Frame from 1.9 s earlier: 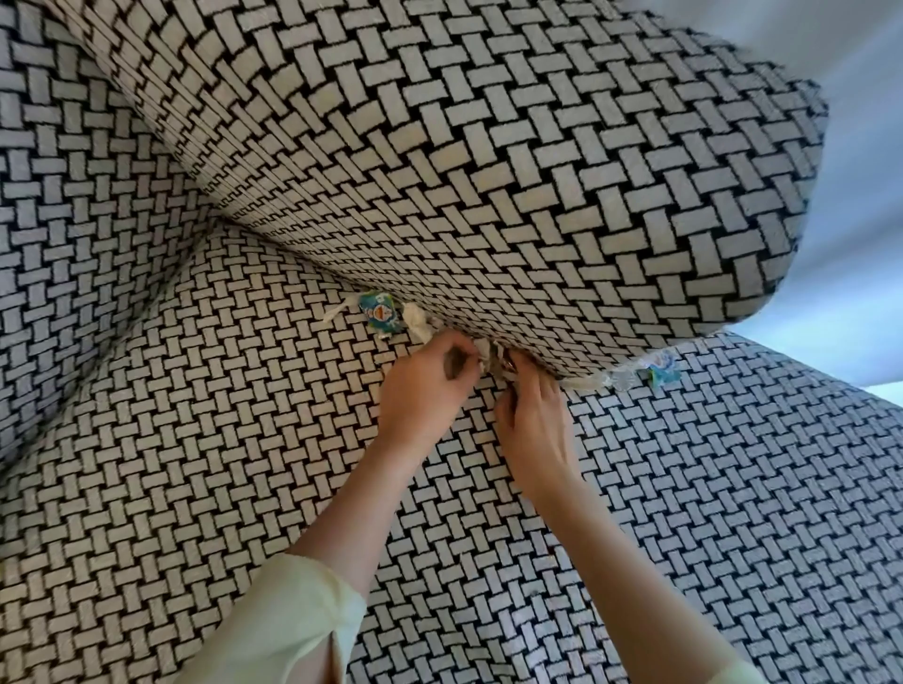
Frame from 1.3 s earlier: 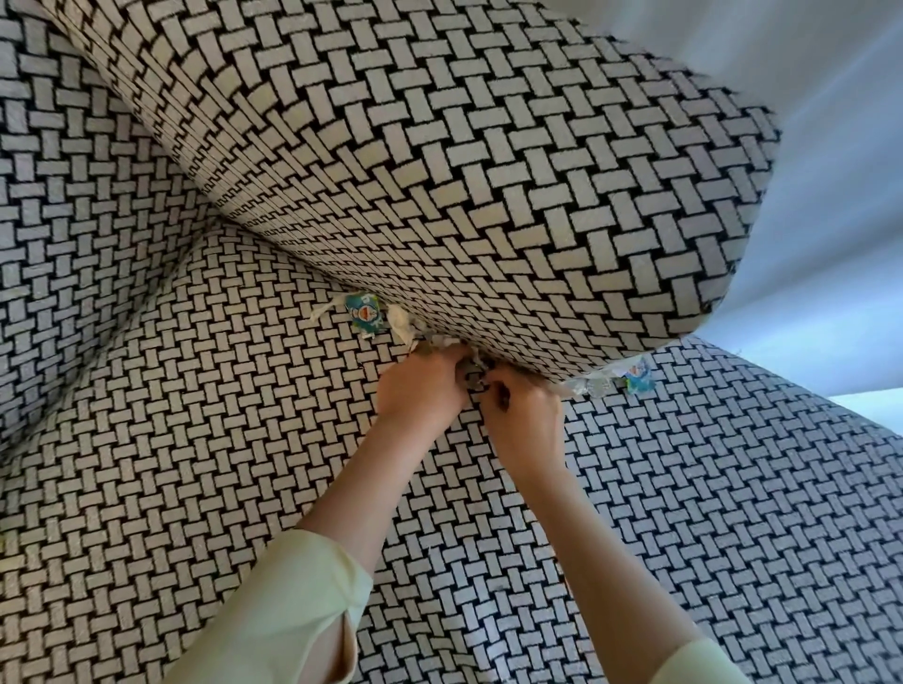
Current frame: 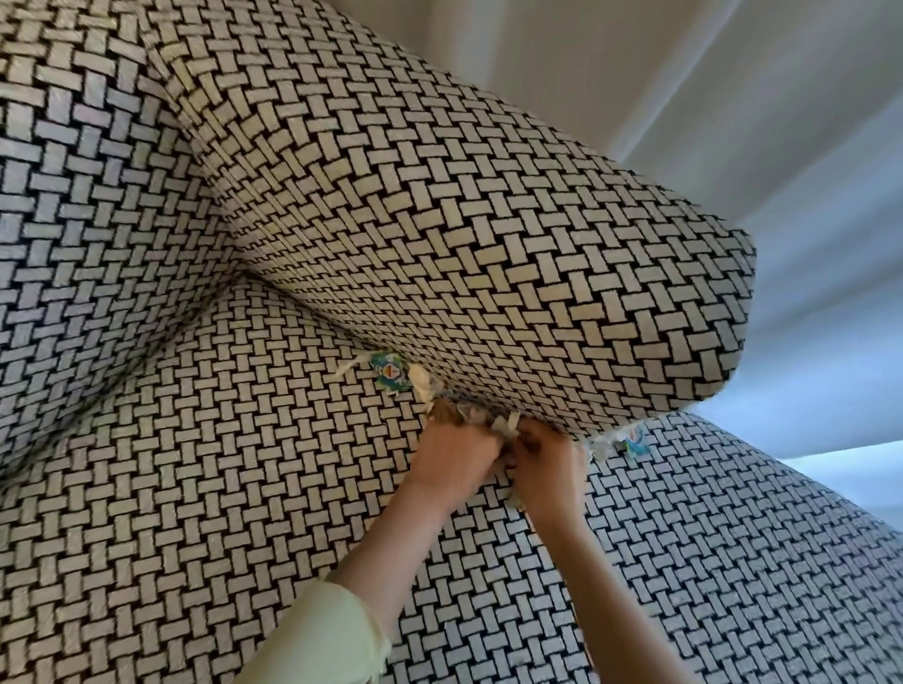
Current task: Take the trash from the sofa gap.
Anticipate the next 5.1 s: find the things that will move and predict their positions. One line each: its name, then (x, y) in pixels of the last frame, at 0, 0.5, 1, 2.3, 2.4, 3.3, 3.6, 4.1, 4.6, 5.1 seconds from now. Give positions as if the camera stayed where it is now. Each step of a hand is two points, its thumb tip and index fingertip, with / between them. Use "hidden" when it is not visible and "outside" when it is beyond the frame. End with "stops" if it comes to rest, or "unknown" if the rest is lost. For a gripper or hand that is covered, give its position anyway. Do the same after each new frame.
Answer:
wad of crumpled paper scraps and wrappers: (402, 375) (402, 375) (402, 375) (402, 375) (402, 375) (402, 375) (402, 375) (405, 378) (408, 380) (428, 400)
small bunch of coins: (477, 431) (456, 427) (407, 463) hidden hidden hidden hidden hidden hidden hidden
left hand: (486, 462)/(489, 454) (452, 409)/(457, 433) (392, 434)/(399, 456) unknown
right hand: (512, 433)/(500, 438) (513, 421)/(514, 406) (418, 458)/(418, 455) unknown

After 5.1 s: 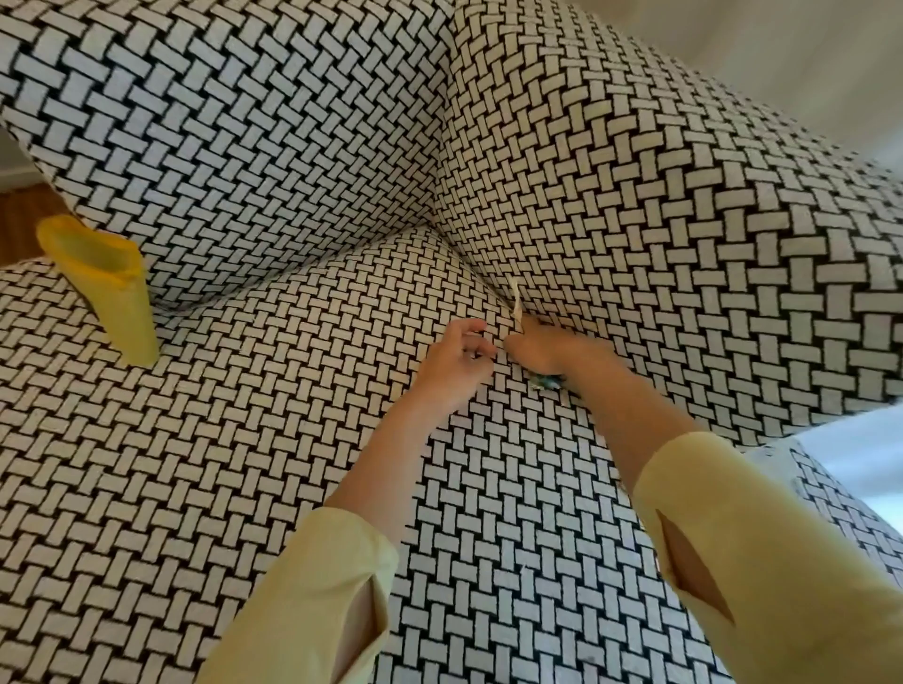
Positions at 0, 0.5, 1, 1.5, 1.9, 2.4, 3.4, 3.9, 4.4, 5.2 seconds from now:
wad of crumpled paper scraps and wrappers: (547, 378) (514, 320) (532, 390) (492, 382) (498, 395) (505, 411) (518, 397) (519, 413) (520, 431) (516, 434)
left hand: (486, 365)/(486, 327) (482, 351)/(481, 310) (450, 315)/(487, 304) (469, 334)/(510, 340) (455, 342)/(498, 329) (487, 334)/(502, 362) (500, 356)/(523, 368) (526, 350)/(542, 374) (533, 369)/(533, 384) (537, 374)/(538, 393)
right hand: (490, 340)/(509, 315) (541, 334)/(530, 314) (490, 351)/(485, 360) (486, 323)/(501, 338) (465, 343)/(474, 351) (545, 372)/(579, 342) (559, 341)/(546, 330) (521, 364)/(532, 340) (580, 390)/(589, 375) (599, 409)/(562, 368)

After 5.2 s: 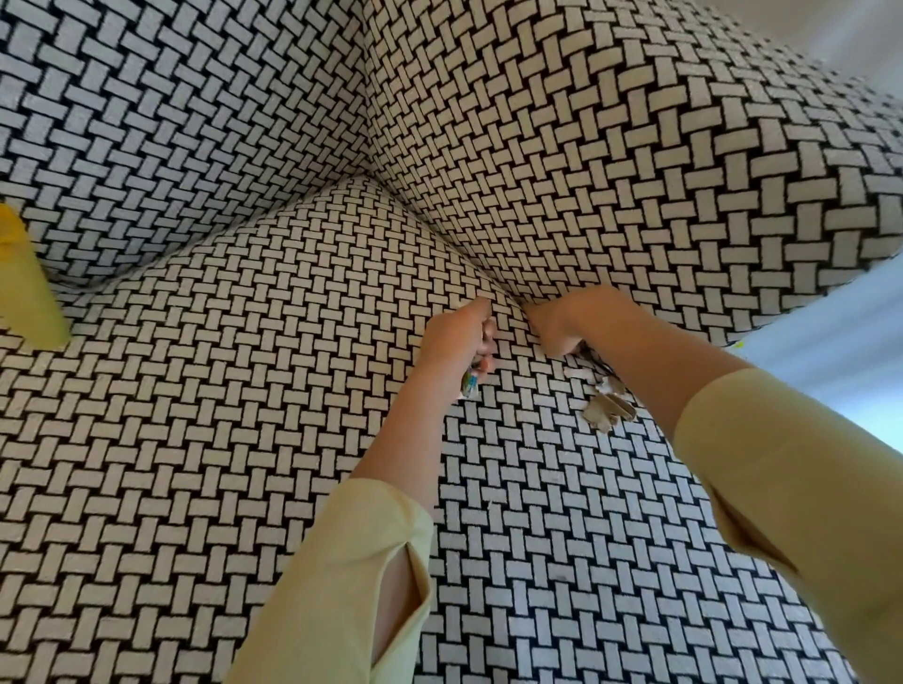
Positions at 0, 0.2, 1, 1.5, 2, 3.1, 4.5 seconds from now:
right hand: (557, 346)/(519, 311) (560, 343)/(520, 301) (559, 348)/(534, 333) (560, 344)/(542, 336) (564, 345)/(541, 325) (561, 324)/(560, 334) (591, 409)/(550, 341)

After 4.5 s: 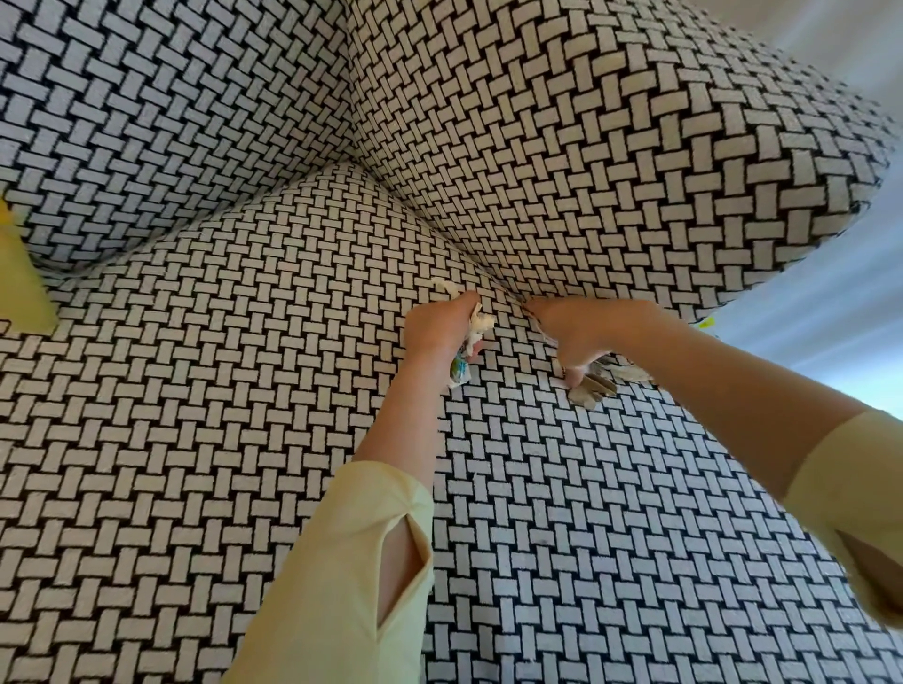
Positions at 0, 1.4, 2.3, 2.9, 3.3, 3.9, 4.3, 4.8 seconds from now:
wad of crumpled paper scraps and wrappers: (467, 346) (466, 356) (474, 375) (446, 367) (412, 367) (378, 343) (316, 353) (196, 372)
left hand: (481, 293)/(475, 317) (480, 308)/(480, 329) (483, 326)/(480, 349) (437, 316)/(465, 342) (390, 315)/(404, 337) (331, 308)/(353, 345) (276, 318)/(287, 351) (151, 334)/(180, 356)
right hand: (572, 386)/(533, 323) (574, 348)/(567, 343) (491, 333)/(480, 341) (445, 304)/(452, 297) (448, 322)/(448, 338) (374, 363)/(403, 313) (312, 372)/(369, 272) (227, 377)/(196, 371)

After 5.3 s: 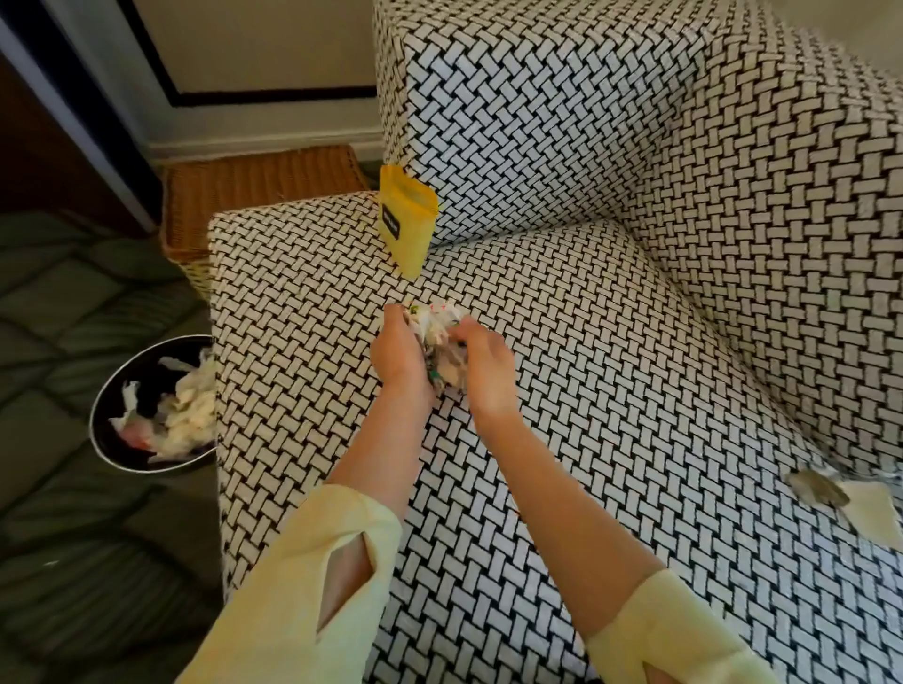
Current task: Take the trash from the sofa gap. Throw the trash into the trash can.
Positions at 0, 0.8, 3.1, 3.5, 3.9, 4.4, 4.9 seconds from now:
wad of crumpled paper scraps and wrappers: (440, 343) (406, 355) (156, 414) (156, 414) hidden hidden hidden
beige paper scrap: (872, 512) (872, 512) (872, 512) (872, 512) (872, 512) (880, 512) (855, 498)
left hand: (407, 309)/(430, 323) (372, 307)/(384, 325) unknown
right hand: (464, 320)/(444, 335) (444, 355)/(430, 359) unknown

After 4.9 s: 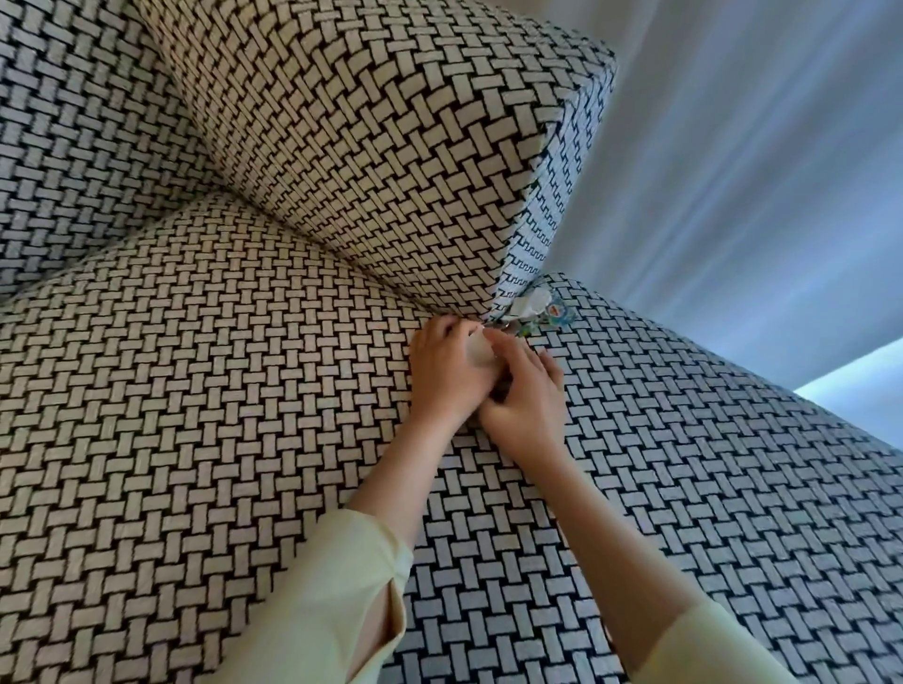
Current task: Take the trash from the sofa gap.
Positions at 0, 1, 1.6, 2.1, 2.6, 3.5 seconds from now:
small bunch of coins: hidden (500, 330) (493, 336) (482, 341) (475, 348) (416, 361)
beige paper scrap: (481, 348) (459, 390) stops
left hand: (492, 341)/(474, 323) (482, 318)/(455, 318) (476, 325)/(476, 317) (488, 344)/(490, 324) (469, 350)/(484, 340) (414, 359)/(420, 341)
right hand: (479, 394)/(478, 332) (487, 324)/(505, 314) (488, 330)/(495, 320) (497, 344)/(489, 325) (505, 359)/(497, 341) (488, 394)/(492, 378)

